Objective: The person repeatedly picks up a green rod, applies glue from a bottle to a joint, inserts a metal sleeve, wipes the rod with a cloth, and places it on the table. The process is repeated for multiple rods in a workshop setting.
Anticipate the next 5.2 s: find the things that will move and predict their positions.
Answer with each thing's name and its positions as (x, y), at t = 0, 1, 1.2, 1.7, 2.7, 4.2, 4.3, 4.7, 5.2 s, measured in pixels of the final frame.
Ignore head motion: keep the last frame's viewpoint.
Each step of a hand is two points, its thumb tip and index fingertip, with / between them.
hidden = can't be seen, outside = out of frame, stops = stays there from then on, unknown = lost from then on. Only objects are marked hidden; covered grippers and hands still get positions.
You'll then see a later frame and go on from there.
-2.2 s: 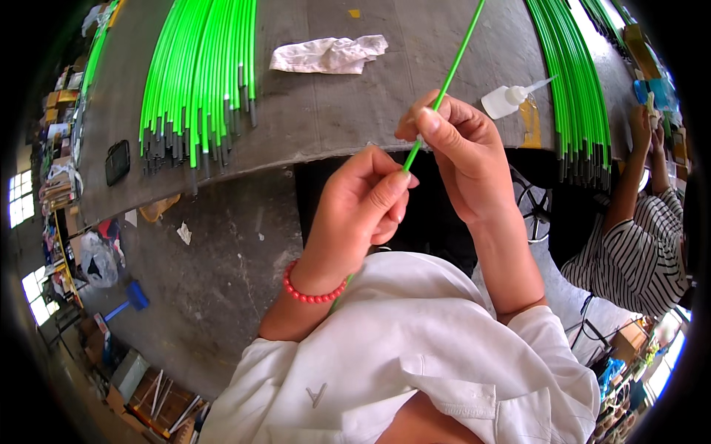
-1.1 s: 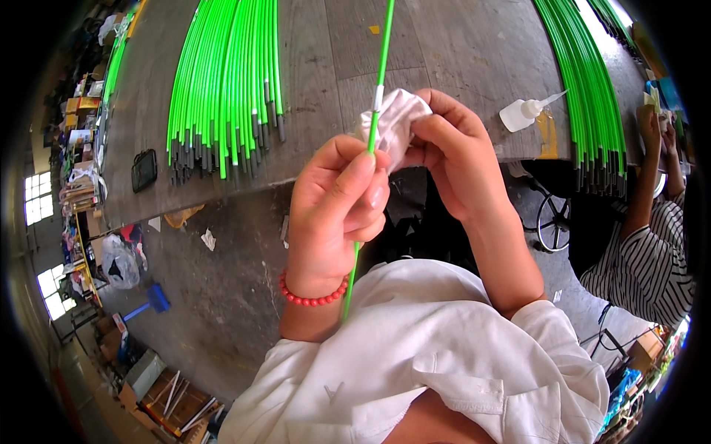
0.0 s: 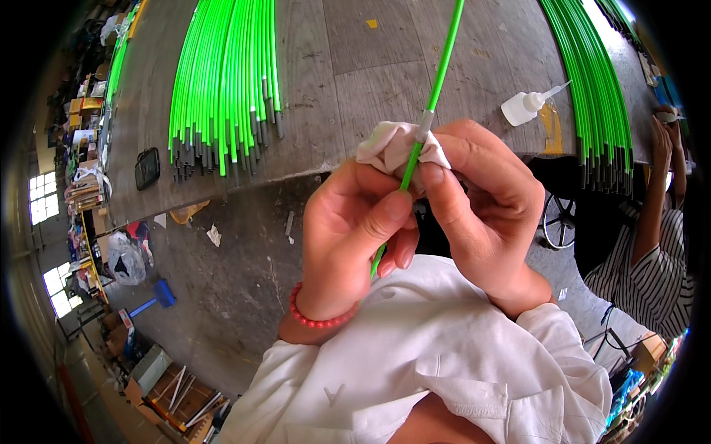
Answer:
green rod with metal sleeve: (424, 125) (421, 124) (419, 130) (430, 146) (205, 75) (221, 41) (224, 34) outside outside
green rod with metal sleeve: hidden hidden hidden hidden hidden (607, 18) (616, 19) outside (632, 59)
pinkish-white cloth: (400, 148) (405, 120) (403, 118) (425, 120) stops
left hand: (400, 194)/(400, 200) (389, 193)/(412, 208) (376, 195)/(413, 219) (395, 219)/(403, 212) (210, 106)/(205, 78) (241, 120)/(229, 100) (244, 120)/(233, 99) (444, 256)/(444, 241) (368, 124)/(350, 99)
right hand: (431, 173)/(417, 147) (440, 105)/(430, 103) (439, 101)/(429, 86) (407, 179)/(396, 202) (624, 171)/(594, 166) (610, 157)/(614, 175) (614, 160)/(618, 180) (444, 214)/(453, 205) (507, 196)/(498, 216)

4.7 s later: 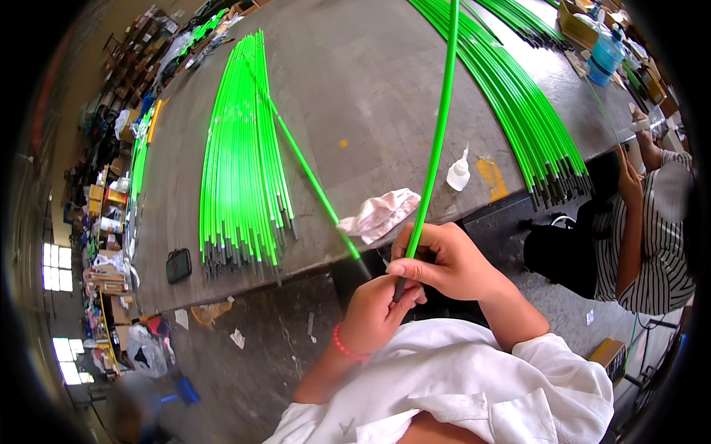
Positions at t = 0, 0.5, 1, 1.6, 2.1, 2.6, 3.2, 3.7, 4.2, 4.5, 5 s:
green rod with metal sleeve: (291, 142) (297, 139) (272, 129) (291, 193) stops
green rod with metal sleeve: (449, 72) (490, 99) outside outside (350, 24) (322, 45) (357, 130) (373, 172) (379, 197) (387, 195) (386, 195)
white glue bottle with nozzle: (459, 174) (459, 174) (459, 174) (459, 174) (459, 174) (459, 174) (459, 174) (464, 170) (494, 187) (514, 201) (508, 221)
left hand: (420, 301)/(418, 290) (352, 221)/(337, 205) (289, 186)/(286, 169) (364, 304)/(374, 293) (347, 323)/(352, 325) (317, 340)/(316, 323) (357, 198)/(352, 152) (367, 228)/(363, 188) (375, 251)/(371, 216) (382, 253)/(378, 213) (389, 248)/(380, 243)
right hand: (397, 264)/(407, 259) (430, 240)/(435, 256) (410, 263)/(420, 257) (367, 281)/(379, 278) (335, 288)/(343, 283) (341, 306)/(346, 303) (400, 291)/(404, 274) (457, 176)/(462, 166) (488, 197)/(492, 161) (511, 214)/(516, 178) (509, 245)/(524, 196)

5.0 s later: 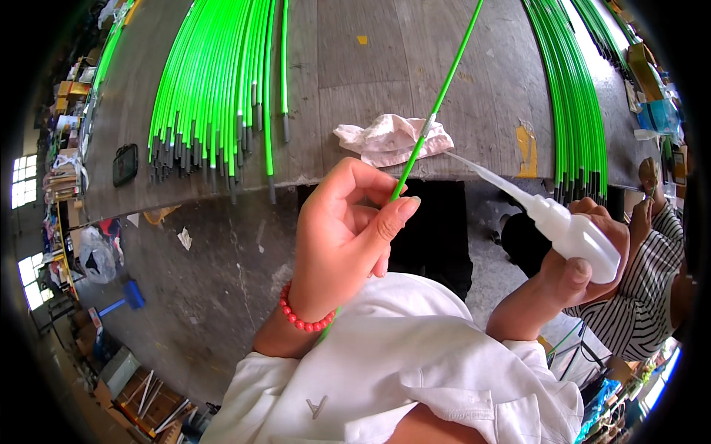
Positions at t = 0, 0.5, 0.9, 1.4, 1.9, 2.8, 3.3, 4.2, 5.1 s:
green rod with metal sleeve: (428, 125) (432, 130) (432, 131) (429, 130) (414, 129) (466, 168) (474, 199) (384, 143) (384, 110)
pinkish-white cloth: (393, 139) (393, 139) (393, 139) (393, 139) (393, 139) (393, 139) (393, 139) (393, 139) (406, 165)
white glue bottle with nozzle: (578, 240) (558, 257) (558, 255) (557, 258) (590, 217) (515, 129) stops
left hand: (410, 203)/(396, 191) (412, 208)/(397, 202) (412, 206)/(399, 201) (402, 200)/(399, 205) (383, 187)/(401, 196) (419, 229)/(425, 237) (427, 246)/(421, 257) (358, 194)/(367, 207) (405, 192)/(366, 142)
right hand: (572, 271)/(590, 212) (529, 304)/(555, 232) (521, 295)/(551, 229) (518, 295)/(549, 229) (607, 242)/(607, 198) (532, 195)/(503, 162) (507, 198)/(474, 189) (459, 133)/(443, 138) (418, 170)/(427, 147)

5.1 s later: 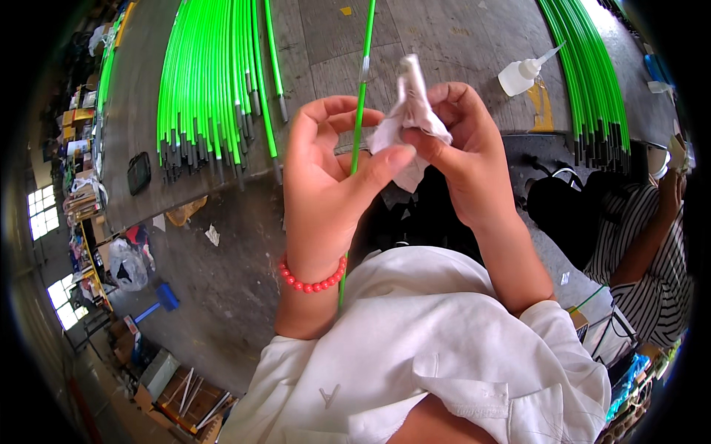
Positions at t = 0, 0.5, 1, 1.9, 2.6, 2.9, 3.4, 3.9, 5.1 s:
green rod with metal sleeve: (364, 69) (365, 80) (357, 77) (421, 118) (447, 131) (422, 124) (452, 140) (464, 149) (475, 65)
pinkish-white cloth: (409, 128) (417, 176) (407, 203) (403, 137) (417, 138) (448, 133) (436, 164) (441, 169) (432, 100)
left hand: (399, 151)/(354, 105) (400, 163)/(387, 156) (390, 160)/(377, 158) (410, 197)/(385, 193) (420, 207)/(406, 213) (408, 203)/(387, 200) (425, 220)/(409, 215) (414, 224)/(421, 214) (372, 264)/(369, 253)
right hand: (415, 128)/(423, 104) (442, 161)/(423, 102) (413, 180)/(401, 159) (429, 168)/(423, 145) (453, 161)/(438, 130) (501, 122)/(485, 111) (452, 175)/(476, 152) (455, 185)/(487, 159) (469, 84)/(466, 62)

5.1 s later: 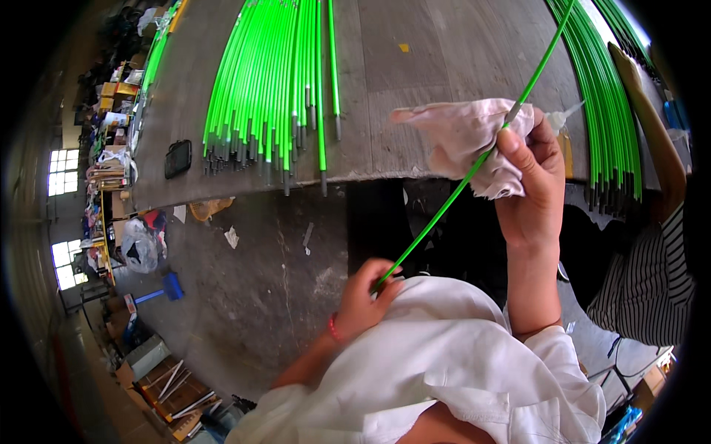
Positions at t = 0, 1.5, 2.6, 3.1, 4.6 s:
green rod with metal sleeve: (512, 114) (324, 28) hidden hidden hidden
pinkish-white cloth: (475, 141) (435, 124) (431, 130) (428, 129) (422, 132)
left hand: (396, 284)/(394, 273) (356, 84)/(329, 62) (357, 188)/(331, 139) (349, 112)/(334, 74) (321, 120)/(302, 101)
right hand: (508, 132)/(508, 112) (452, 117)/(456, 116) (448, 121)/(458, 120) (447, 121)/(458, 121) (443, 125)/(453, 123)

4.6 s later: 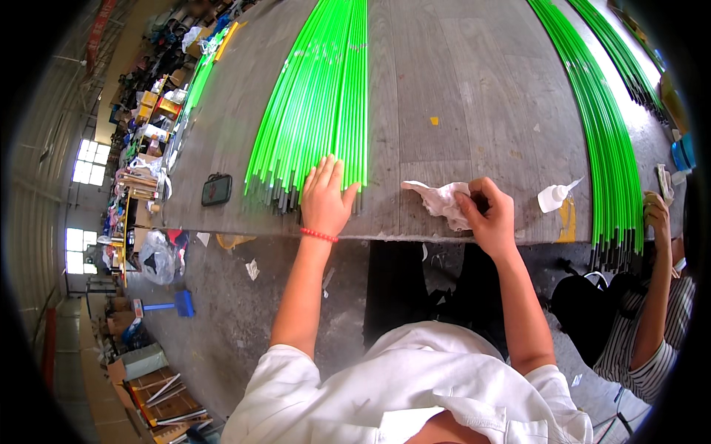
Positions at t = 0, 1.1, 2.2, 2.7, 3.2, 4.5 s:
green rod with metal sleeve: hidden hidden hidden (625, 113) (465, 58) (469, 147)
pinkish-white cloth: (442, 202) (461, 173) (470, 178) stops
left hand: (356, 182)/(340, 163) (349, 199)/(339, 181) (428, 247)/(435, 242) (455, 269)/(462, 268) (483, 303)/(494, 284) (446, 211)/(459, 164)
right hand: (461, 197)/(469, 196) (476, 184)/(471, 172) (612, 217)/(622, 220) (626, 228)/(631, 238) (486, 284)/(480, 283) (499, 273)/(497, 268)

